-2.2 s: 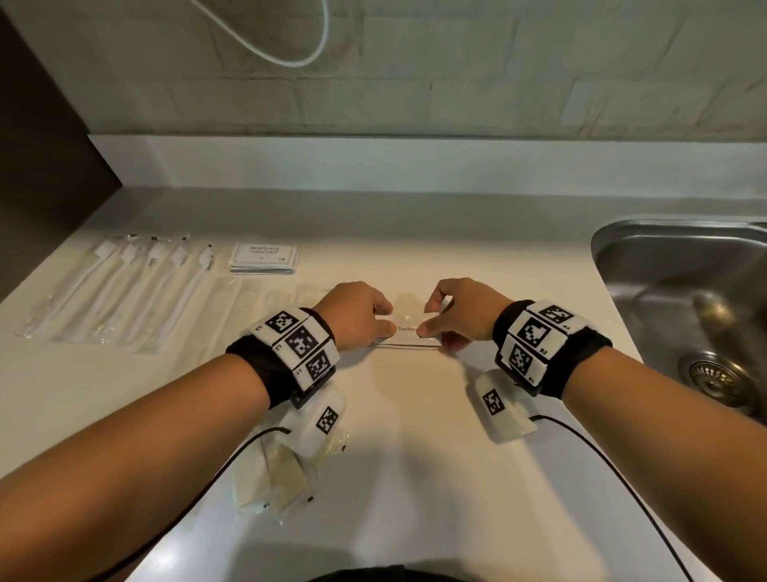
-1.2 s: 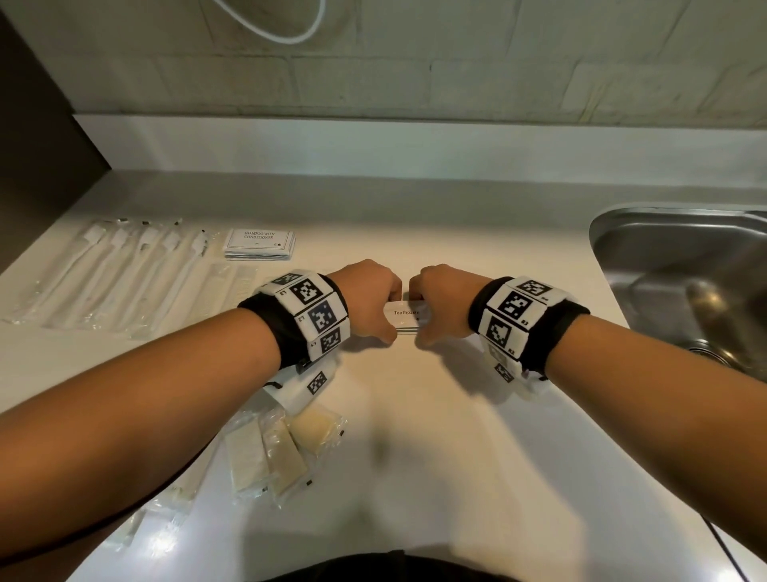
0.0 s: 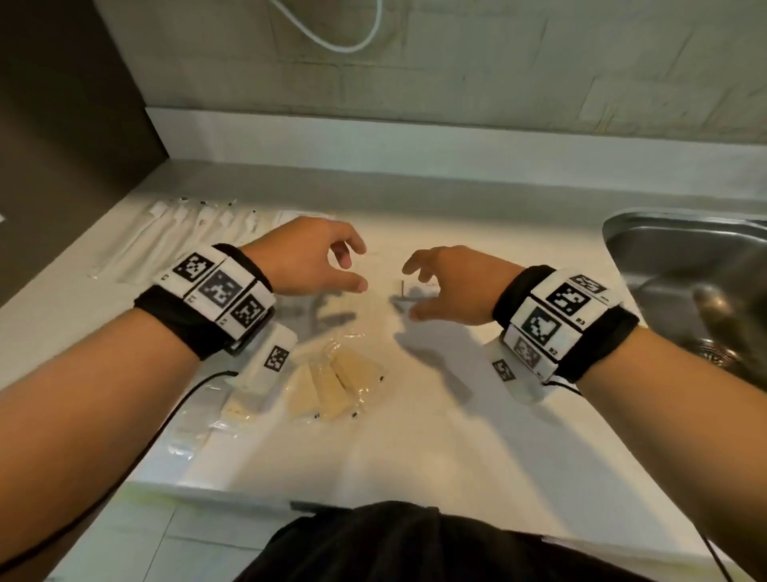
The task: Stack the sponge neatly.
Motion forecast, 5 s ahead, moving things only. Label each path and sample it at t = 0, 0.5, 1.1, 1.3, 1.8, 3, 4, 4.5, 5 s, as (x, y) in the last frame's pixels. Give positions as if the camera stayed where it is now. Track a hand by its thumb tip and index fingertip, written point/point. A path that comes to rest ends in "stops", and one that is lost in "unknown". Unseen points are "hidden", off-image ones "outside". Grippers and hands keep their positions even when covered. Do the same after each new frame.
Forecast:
wrapped yellow sponge: (302, 392) (302, 399) (282, 356) (276, 337) (234, 343) (173, 334) hidden hidden hidden
wrapped yellow sponge: (356, 370) (344, 368) (373, 347) (358, 336) (320, 381) (184, 333) (152, 310) (142, 322) (132, 333)
wrapped yellow sponge: (237, 406) (237, 406) (237, 406) (237, 406) (237, 406) (237, 406) (237, 406) (259, 386) (209, 434)
wrapped yellow sponge: (192, 426) (192, 426) (192, 426) (192, 426) (192, 426) (192, 426) (192, 426) (192, 426) (189, 442)
left hand: (372, 285)/(367, 251) (334, 403)/(319, 349) (310, 326)/(292, 332) (299, 305)/(288, 316) (240, 333)/(245, 320) (171, 317)/(184, 296) (159, 316)/(163, 281) (144, 329)/(144, 295) (130, 340)/(134, 306)
right hand: (405, 312)/(403, 269) (352, 397)/(368, 360) (398, 353)/(397, 344) (380, 342)/(380, 331) (336, 391)/(355, 374) (163, 359)/(178, 307) (155, 307)/(198, 277) (259, 403)/(248, 364) (180, 446)/(154, 407)

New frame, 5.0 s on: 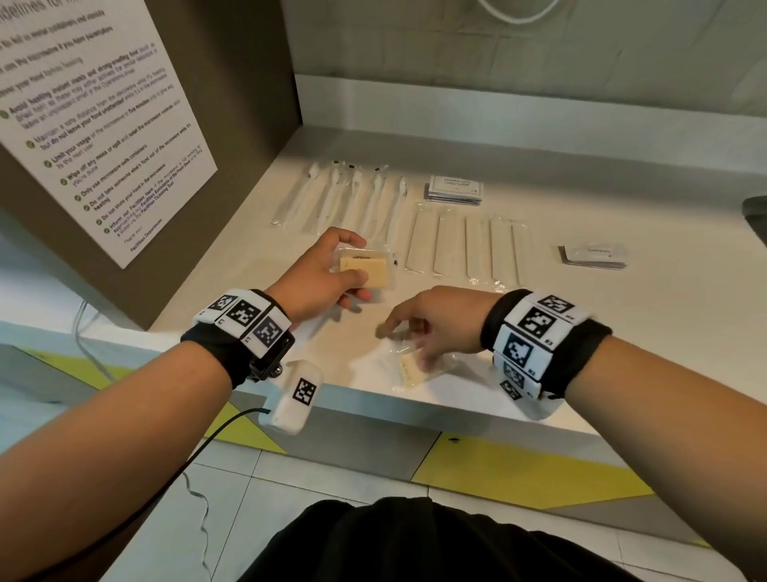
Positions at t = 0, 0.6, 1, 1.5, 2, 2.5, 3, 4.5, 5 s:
wrapped yellow sponge: (364, 270) (394, 280) hidden hidden hidden hidden hidden hidden hidden
wrapped yellow sponge: (415, 366) (418, 305) (420, 283) (422, 307) (423, 311) (427, 313) (428, 313) (511, 200) (555, 171)
left hand: (363, 276)/(364, 247) (381, 282)/(397, 259) (417, 293)/(420, 262) (418, 324)/(416, 294) (411, 328)/(413, 294) (411, 327)/(412, 303) (421, 329)/(417, 309) (511, 213)/(492, 198) (564, 164)/(535, 170)
right hand: (417, 366)/(381, 335) (429, 308)/(426, 287) (422, 301)/(432, 252) (436, 329)/(438, 301) (437, 328)/(431, 304) (438, 339)/(434, 310) (436, 346)/(452, 326) (528, 209)/(528, 206) (574, 168)/(583, 173)

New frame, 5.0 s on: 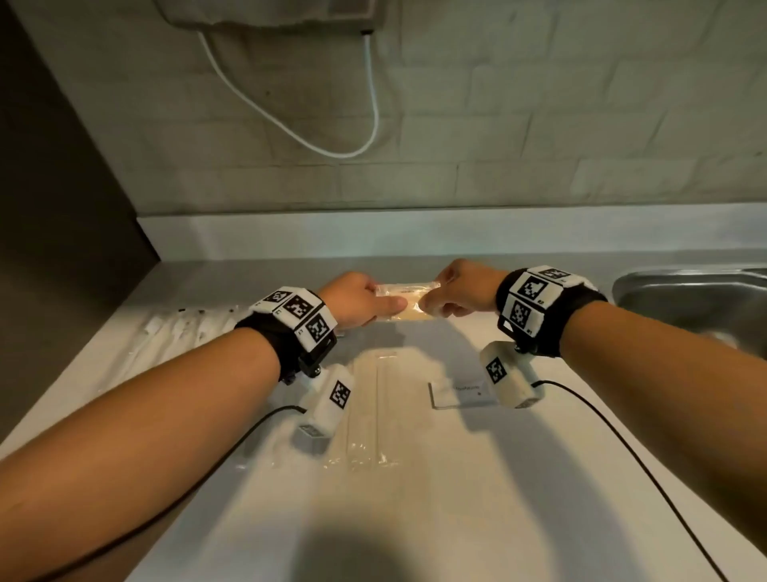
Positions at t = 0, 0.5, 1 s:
wrapped yellow sponge: (406, 302) (405, 323) (410, 323)
left hand: (407, 300)/(386, 303) (404, 318)/(381, 328) (403, 319)/(382, 323)
right hand: (417, 304)/(431, 305) (418, 324)/(428, 331) (415, 323)/(433, 323)

